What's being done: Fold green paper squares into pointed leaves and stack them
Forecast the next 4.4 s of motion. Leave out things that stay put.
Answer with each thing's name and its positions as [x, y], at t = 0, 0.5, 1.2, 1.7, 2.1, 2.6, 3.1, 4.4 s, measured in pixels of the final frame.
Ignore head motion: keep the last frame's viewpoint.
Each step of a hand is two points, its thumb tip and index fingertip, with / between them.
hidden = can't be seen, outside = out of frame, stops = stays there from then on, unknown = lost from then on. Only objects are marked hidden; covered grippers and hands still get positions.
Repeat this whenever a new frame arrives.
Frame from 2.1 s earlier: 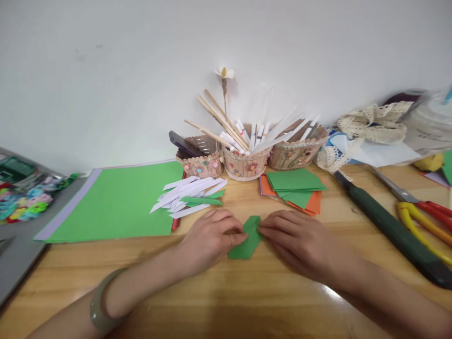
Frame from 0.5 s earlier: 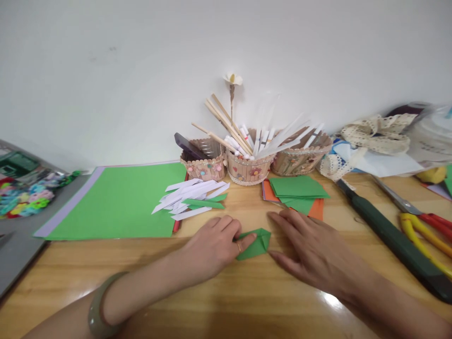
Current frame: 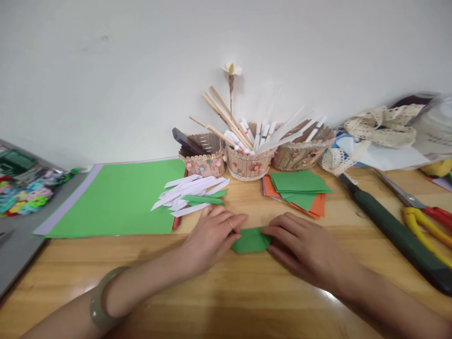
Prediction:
green paper leaf: [251, 240] [253, 228] stops
left hand: [239, 232]/[248, 221] [247, 240]/[242, 237] [238, 229]/[237, 232] [238, 229]/[238, 232] [238, 223]/[238, 230] [237, 223]/[234, 228] [234, 221]/[245, 226] [243, 230]/[243, 232]
right hand: [271, 244]/[262, 235] [271, 231]/[267, 227] [269, 229]/[267, 235] [268, 225]/[269, 233] [267, 223]/[269, 230] [267, 223]/[270, 229] [274, 225]/[259, 225] [276, 235]/[265, 233]

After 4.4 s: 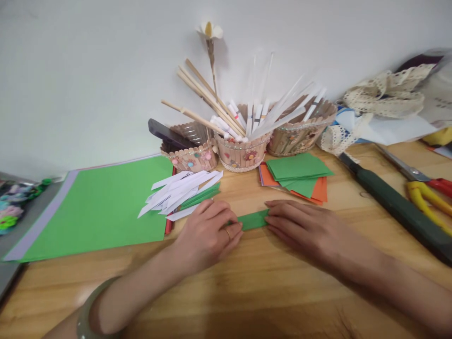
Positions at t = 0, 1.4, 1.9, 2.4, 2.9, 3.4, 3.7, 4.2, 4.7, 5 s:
green paper leaf: [253, 220] [252, 231] [251, 235] [259, 242] [259, 242] [263, 235] [265, 234] [201, 190] stops
left hand: [242, 228]/[243, 230] [245, 230]/[246, 231] [249, 238]/[252, 238] [246, 241]/[254, 250] [244, 240]/[252, 252] [243, 236]/[246, 238] [243, 240]/[258, 238] [190, 183]/[190, 181] [222, 211]/[220, 210] [231, 222]/[230, 221]
right hand: [279, 229]/[267, 226] [259, 232]/[256, 230] [265, 242]/[253, 241] [280, 250]/[271, 263] [276, 248]/[263, 260] [280, 238]/[288, 254] [285, 233]/[300, 252] [312, 182]/[309, 192] [313, 182]/[299, 182] [308, 181]/[304, 182]

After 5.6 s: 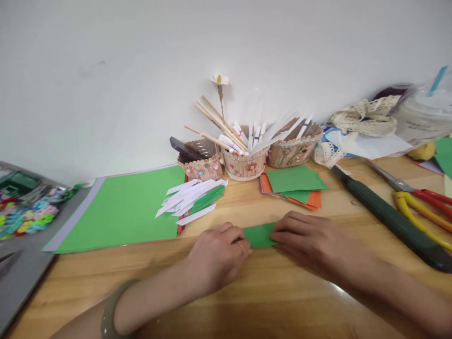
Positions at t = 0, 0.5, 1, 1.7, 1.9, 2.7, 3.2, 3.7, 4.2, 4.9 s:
green paper square: [259, 235] [259, 232] [259, 230] [259, 230] [260, 230] [255, 229] [256, 233] [254, 232] [247, 234] [259, 220]
left hand: [248, 246]/[247, 251] [243, 236]/[244, 235] [239, 234]/[237, 235] [238, 233]/[238, 237] [238, 233]/[238, 238] [243, 231]/[246, 232] [250, 243]/[255, 237] [242, 245]/[251, 239] [220, 252]/[230, 243] [240, 244]/[245, 237]
right hand: [276, 241]/[270, 244] [279, 226]/[274, 225] [277, 222]/[278, 223] [275, 223]/[285, 230] [276, 224]/[288, 231] [275, 234]/[261, 232] [274, 235]/[260, 231] [263, 233]/[271, 228] [268, 229]/[270, 231] [278, 244]/[262, 234]

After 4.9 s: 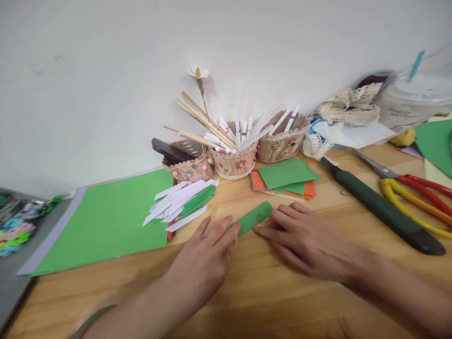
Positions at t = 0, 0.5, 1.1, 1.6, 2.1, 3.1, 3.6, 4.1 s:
green paper square: [251, 218] [250, 220] [251, 220] [251, 219] [246, 223] [253, 225] [250, 223] [267, 269]
left hand: [233, 246]/[239, 237] [230, 249]/[238, 240] [229, 249]/[236, 239] [224, 250]/[233, 241] [220, 244]/[242, 226] [242, 241]/[245, 226] [238, 230]/[241, 220] [244, 235]/[248, 229]
right hand: [271, 242]/[255, 232] [277, 225]/[265, 215] [265, 243]/[252, 229] [271, 219]/[265, 206] [270, 222]/[260, 212] [255, 272]/[238, 263] [260, 234]/[246, 211] unknown

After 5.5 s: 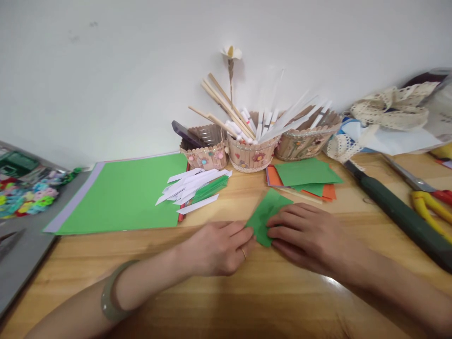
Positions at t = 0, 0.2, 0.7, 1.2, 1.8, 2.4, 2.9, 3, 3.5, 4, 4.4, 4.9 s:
green paper square: [267, 216] [267, 215] [264, 215] [265, 212] [266, 214] [268, 224] [282, 245] [282, 245] [285, 249] stops
left hand: [251, 244]/[251, 244] [250, 244]/[248, 250] [250, 243]/[250, 249] [258, 241]/[250, 245] [257, 242]/[249, 244] [252, 234]/[251, 234] [250, 236]/[258, 228] [250, 235]/[259, 227] [249, 233]/[260, 225] [247, 236]/[260, 226] [248, 233]/[260, 225] [251, 230]/[263, 225]
right hand: [274, 239]/[267, 239] [273, 237]/[269, 243] [271, 228]/[274, 240] [271, 230]/[273, 238] [281, 226]/[276, 233] [272, 253]/[258, 239] [273, 217]/[276, 217] [273, 217]/[274, 216] [274, 218]/[267, 217] [280, 226]/[267, 224] [277, 225]/[266, 225] [275, 224]/[260, 216]

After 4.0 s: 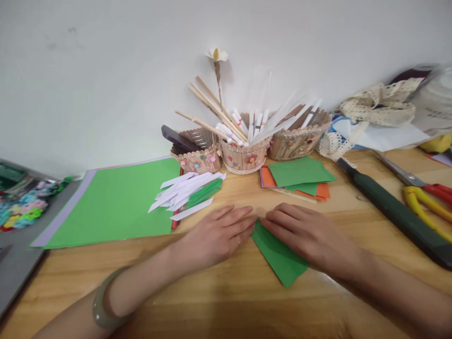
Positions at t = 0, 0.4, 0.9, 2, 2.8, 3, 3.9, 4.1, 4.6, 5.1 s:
green paper square: [278, 253] [279, 254] [279, 254] [264, 238] [260, 218] [260, 218] [259, 217] [259, 217] [264, 224] [270, 252]
left hand: [242, 240]/[255, 229] [243, 236]/[255, 227] [246, 233]/[258, 227] [240, 231]/[257, 225] [249, 244]/[252, 242] [248, 243]/[249, 244] [255, 243]/[247, 247] [252, 246]/[247, 251] [244, 236]/[246, 233] [247, 237]/[255, 232]
right hand: [274, 229]/[262, 226] [271, 228]/[261, 228] [269, 227]/[255, 219] [282, 243]/[278, 255] [268, 235]/[266, 243] [268, 231]/[269, 240] [268, 230]/[271, 238] [269, 231]/[270, 236] [276, 253]/[259, 246] [272, 217]/[271, 220]

